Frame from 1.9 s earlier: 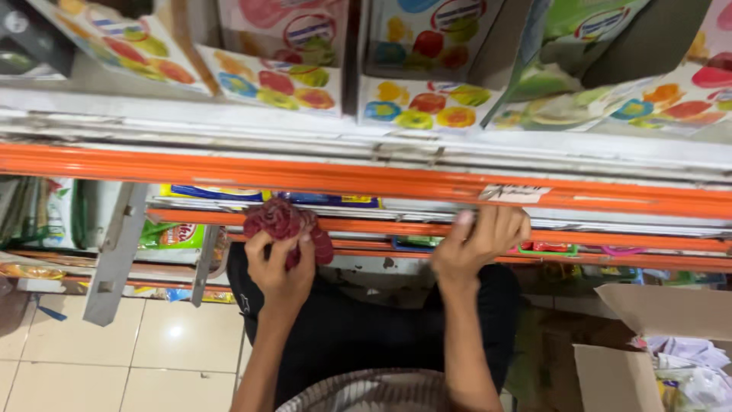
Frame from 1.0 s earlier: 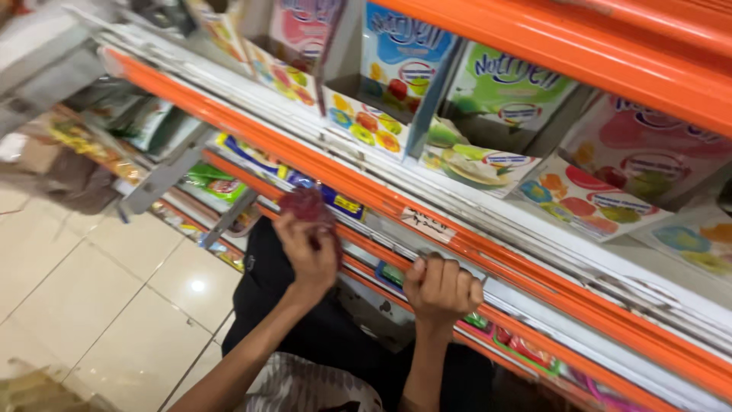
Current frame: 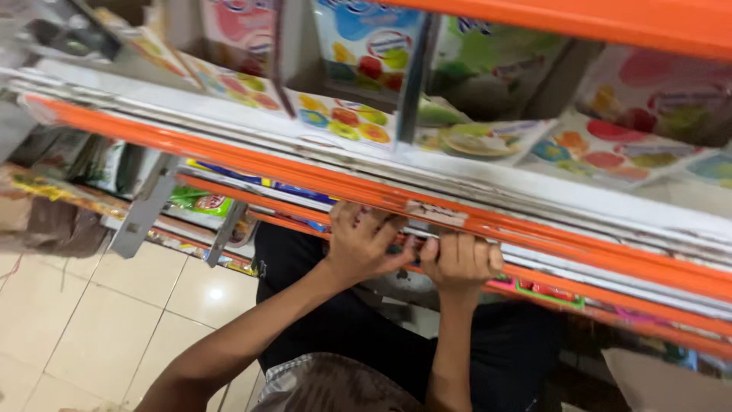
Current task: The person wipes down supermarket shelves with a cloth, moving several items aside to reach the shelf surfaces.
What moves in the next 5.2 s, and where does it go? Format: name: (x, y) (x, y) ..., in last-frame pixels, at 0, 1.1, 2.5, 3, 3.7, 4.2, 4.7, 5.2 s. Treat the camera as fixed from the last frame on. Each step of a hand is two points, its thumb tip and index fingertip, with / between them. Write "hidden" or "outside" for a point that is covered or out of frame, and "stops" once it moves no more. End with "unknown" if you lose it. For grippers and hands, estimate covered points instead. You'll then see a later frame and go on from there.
dark red striped cloth: (366, 222) (348, 229) (320, 215) (344, 220) (331, 228) (357, 237) (370, 234) (360, 227)
left hand: (409, 242)/(400, 223) (352, 226)/(356, 221) (335, 226)/(330, 219) (354, 228)/(354, 223) (349, 231)/(347, 234) (367, 241)/(373, 246) (384, 242)/(390, 244) (364, 242)/(371, 237)
right hand: (435, 237)/(448, 243) (447, 245)/(454, 232) (443, 234)/(451, 231) (446, 267)/(462, 247) (498, 321)/(498, 316) (451, 314)/(451, 309) (442, 301)/(442, 299) (415, 292)/(413, 294)

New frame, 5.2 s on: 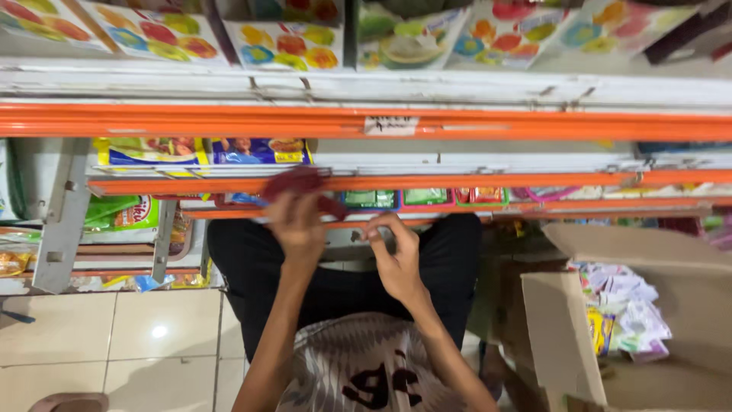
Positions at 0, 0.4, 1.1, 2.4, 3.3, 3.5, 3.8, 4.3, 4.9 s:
dark red striped cloth: (300, 188) (357, 187) (279, 192) (397, 176) (467, 192) (439, 191) (386, 185) (490, 186) (359, 174)
left hand: (308, 203)/(313, 194) (366, 214)/(363, 198) (297, 196)/(296, 192) (392, 185)/(394, 169) (472, 183)/(450, 166) (440, 194)/(419, 174) (402, 187)/(374, 164) (507, 189)/(485, 158) (355, 186)/(355, 168)
right hand: (370, 230)/(369, 232) (380, 228)/(378, 230) (413, 219)/(411, 220) (429, 234)/(430, 227) (435, 244)/(436, 240) (444, 240)/(443, 235) (450, 236)/(450, 232) (482, 238)/(478, 238) (392, 229)/(406, 207)

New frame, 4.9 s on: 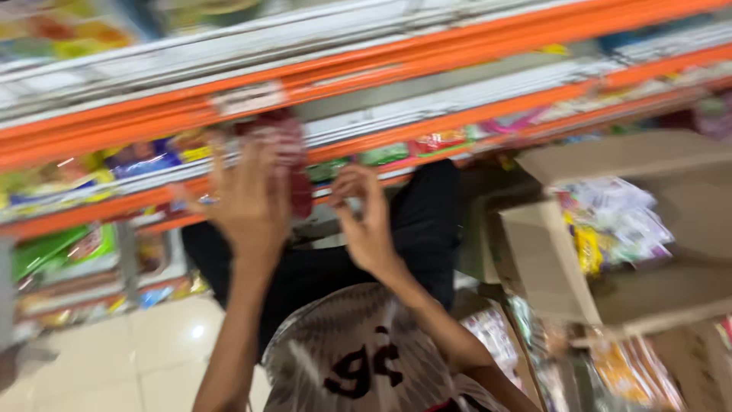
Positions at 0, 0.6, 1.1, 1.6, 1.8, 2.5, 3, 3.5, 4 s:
dark red striped cloth: (280, 149) (358, 143) (306, 148) (355, 123) (417, 131) (376, 140) (481, 119) (437, 116) (397, 138)
left hand: (280, 162)/(273, 143) (346, 138)/(325, 133) (316, 184)/(295, 151) (329, 160)/(339, 135) (312, 163)/(311, 130) (305, 168)/(295, 136) (303, 165)/(294, 135) (298, 158)/(281, 133) (316, 143)/(285, 128)
right hand: (337, 197)/(345, 171) (354, 190)/(371, 154) (357, 182)/(357, 175) (358, 156)/(366, 132) (411, 142)/(426, 132) (367, 151)/(379, 151) (466, 124)/(494, 117) (434, 127)/(452, 115) (402, 149)/(419, 133)

